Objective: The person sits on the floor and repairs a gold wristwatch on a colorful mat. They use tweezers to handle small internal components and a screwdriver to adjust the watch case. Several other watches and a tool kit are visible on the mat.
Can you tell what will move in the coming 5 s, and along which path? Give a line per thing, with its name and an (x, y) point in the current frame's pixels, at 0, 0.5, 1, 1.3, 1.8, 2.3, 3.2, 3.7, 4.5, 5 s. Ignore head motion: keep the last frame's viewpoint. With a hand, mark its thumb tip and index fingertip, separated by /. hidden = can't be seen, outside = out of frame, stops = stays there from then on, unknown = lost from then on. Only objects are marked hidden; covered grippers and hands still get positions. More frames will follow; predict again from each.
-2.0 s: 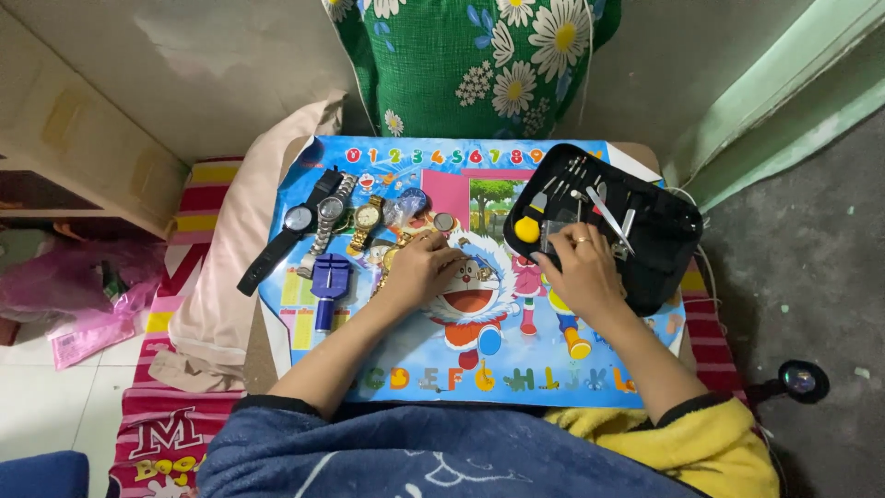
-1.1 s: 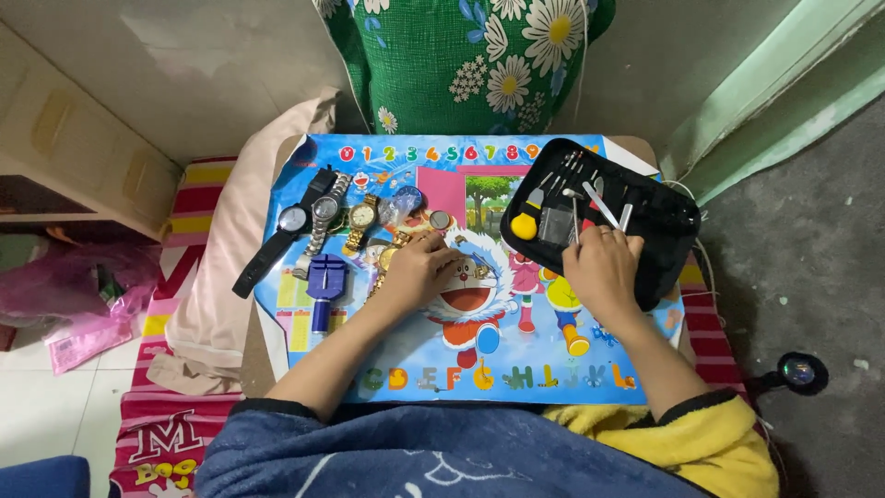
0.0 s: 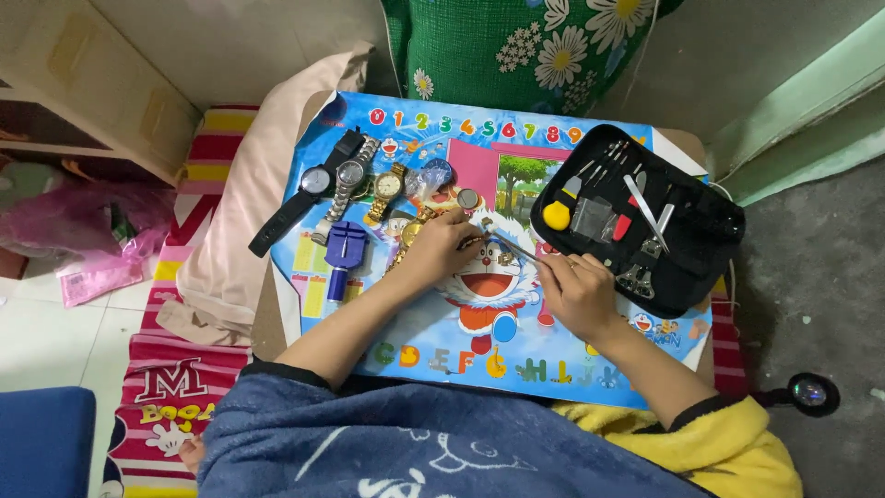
small watchmaker's hammer: (523, 252) (524, 255) (541, 242) (548, 242) (570, 234) (573, 292) (554, 290) (553, 295) (557, 289) (564, 285)
gold metal link watch band: (478, 242) (478, 243) (480, 228) (483, 223) (499, 252) (502, 257) (489, 249) (497, 252) (496, 251) (493, 247)
left hand: (478, 249)/(478, 238) (480, 249)/(479, 240) (483, 239)/(481, 235) (476, 223)/(483, 232) (491, 245)/(495, 250) (499, 250)/(501, 259) (490, 239)/(492, 244) (494, 246)/(494, 249) (493, 241)/(493, 248) (488, 238)/(490, 244)
right hand: (539, 261)/(541, 260) (540, 262)/(541, 263) (555, 250)/(554, 252) (557, 246)/(555, 245) (563, 253)/(559, 257) (547, 278)/(536, 268) (531, 266)/(518, 244) (522, 277)/(512, 258) (523, 272)/(514, 258) (533, 270)/(523, 255)

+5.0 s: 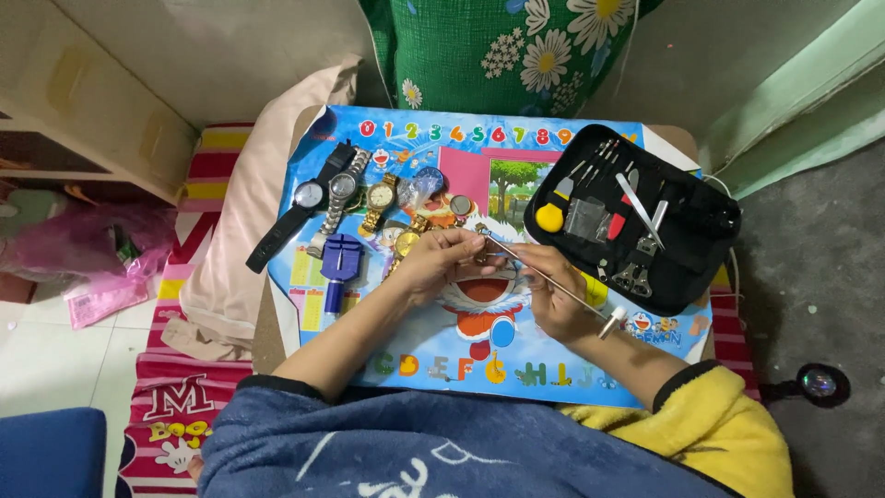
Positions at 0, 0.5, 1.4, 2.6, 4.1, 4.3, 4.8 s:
small watchmaker's hammer: (557, 285) (558, 282) (589, 288) (574, 230) stops
gold metal link watch band: (487, 249) (483, 246) (490, 240) (487, 275) (481, 285) stops
left hand: (481, 240)/(485, 247) (479, 240)/(485, 246) (493, 239)/(493, 237) (493, 283)/(492, 272) (490, 303)/(490, 294) stops
right hand: (526, 271)/(516, 256) (529, 269)/(516, 257) (547, 256)/(531, 244) (503, 274)/(497, 270) (502, 293)/(496, 291) (505, 295)/(499, 297) (503, 294)/(492, 289)

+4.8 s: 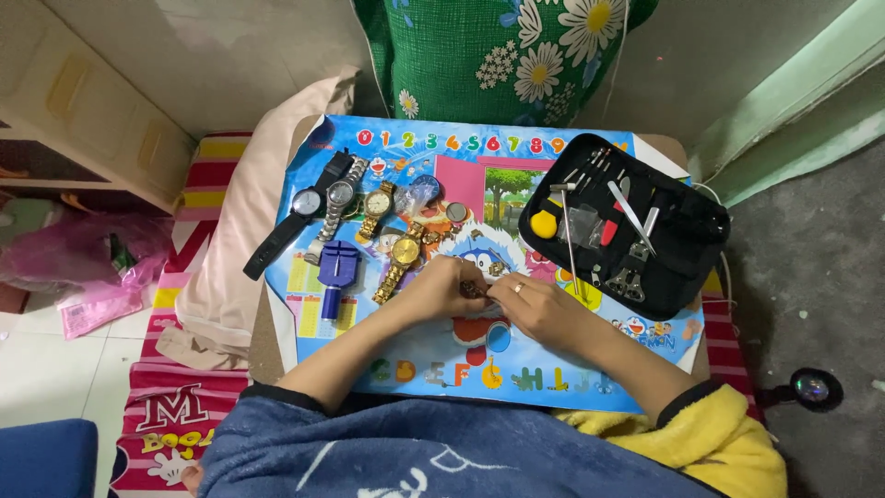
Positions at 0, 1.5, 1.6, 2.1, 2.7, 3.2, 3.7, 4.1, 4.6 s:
left hand: (483, 308)/(483, 297) (479, 321)/(480, 311) (479, 323)/(480, 313) (478, 325)/(476, 320) (477, 322)/(476, 314) stops
right hand: (499, 300)/(488, 294) (496, 316)/(485, 313) (495, 316)/(485, 315) (502, 324)/(489, 321) (497, 314)/(485, 306) (490, 312)/(484, 302) (491, 309)/(487, 303) (493, 310)/(492, 308) (500, 313)/(487, 310)

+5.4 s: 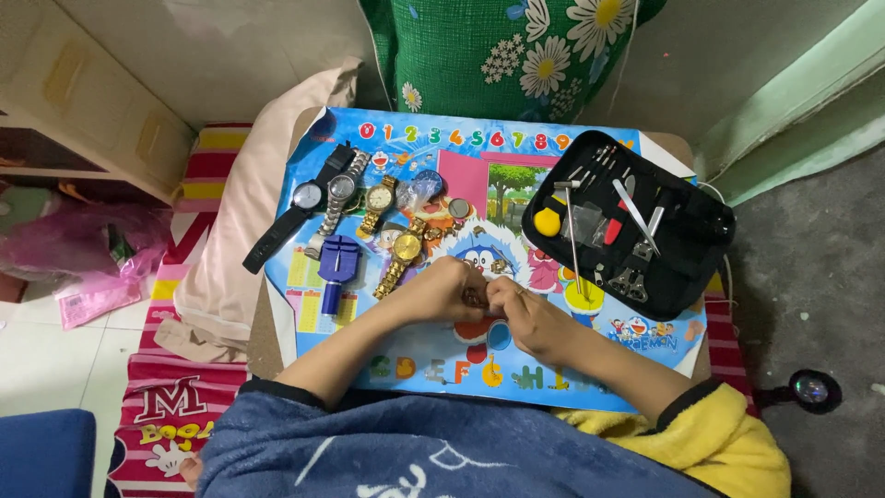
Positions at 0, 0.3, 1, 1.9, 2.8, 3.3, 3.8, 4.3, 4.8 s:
gold metal link watch band: (474, 296) (474, 287) (489, 271) (482, 260) (488, 261) (490, 267) (489, 273) stops
left hand: (479, 319)/(479, 306) (487, 310)/(480, 298) (484, 278)/(491, 276) (478, 248)/(491, 255) (480, 247)/(488, 257) (485, 258)/(495, 263) stops
right hand: (507, 309)/(494, 310) (506, 295)/(492, 287) (503, 275)/(499, 261) (516, 267)/(511, 255) (516, 281)/(517, 277) (502, 284)/(502, 280) stops

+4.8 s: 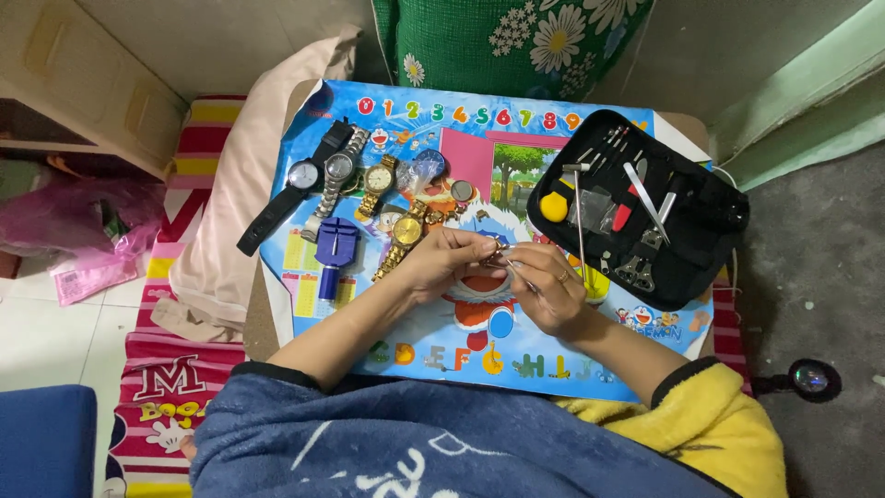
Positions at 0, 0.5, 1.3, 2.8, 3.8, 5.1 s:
small watchmaker's hammer: (578, 217) (578, 217) (578, 217) (578, 217) (578, 217) (511, 253)
gold metal link watch band: (495, 256) (495, 254) (500, 260) (503, 266) (496, 251) (472, 235)
left hand: (491, 245)/(498, 250) (488, 245)/(495, 250) (492, 249)/(498, 254) (499, 274)/(503, 263) (491, 250)/(495, 244) (479, 238)/(479, 229)
right hand: (505, 265)/(504, 262) (504, 263)/(503, 264) (536, 265)/(525, 256) (508, 268)/(502, 253) (521, 253)/(517, 250) (536, 279)/(531, 258)

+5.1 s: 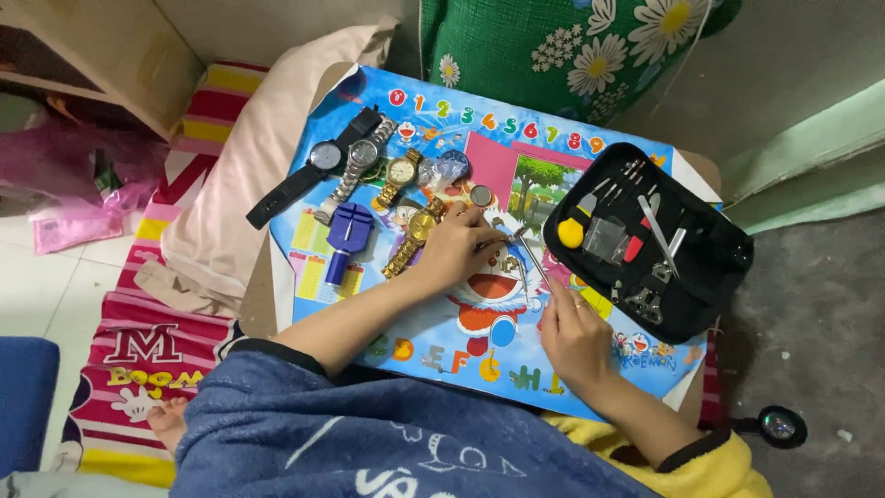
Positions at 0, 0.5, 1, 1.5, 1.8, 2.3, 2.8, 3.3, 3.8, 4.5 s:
small watchmaker's hammer: (536, 267) (542, 266) (541, 269) (542, 268) (540, 273) (547, 268) (540, 274) (540, 274) (538, 276) (584, 247)
gold metal link watch band: (491, 243) (492, 243) (493, 244) (494, 243) (495, 244) (496, 244) (495, 243) (493, 245) (494, 246) (508, 266)
left hand: (498, 247)/(499, 238) (500, 247)/(503, 239) (499, 248)/(504, 240) (500, 248)/(502, 240) (500, 248)/(502, 240) (500, 248)/(503, 241) (500, 247)/(503, 240) (501, 248)/(504, 243) (501, 249)/(503, 242) (511, 257)/(519, 260)
right hand: (551, 295)/(549, 274) (555, 295)/(550, 277) (553, 299)/(550, 279) (555, 296)/(552, 277) (553, 297)/(550, 280) (556, 296)/(552, 277) (552, 301)/(549, 283) (553, 299)/(548, 281) (551, 300)/(546, 283) (584, 283)/(579, 252)

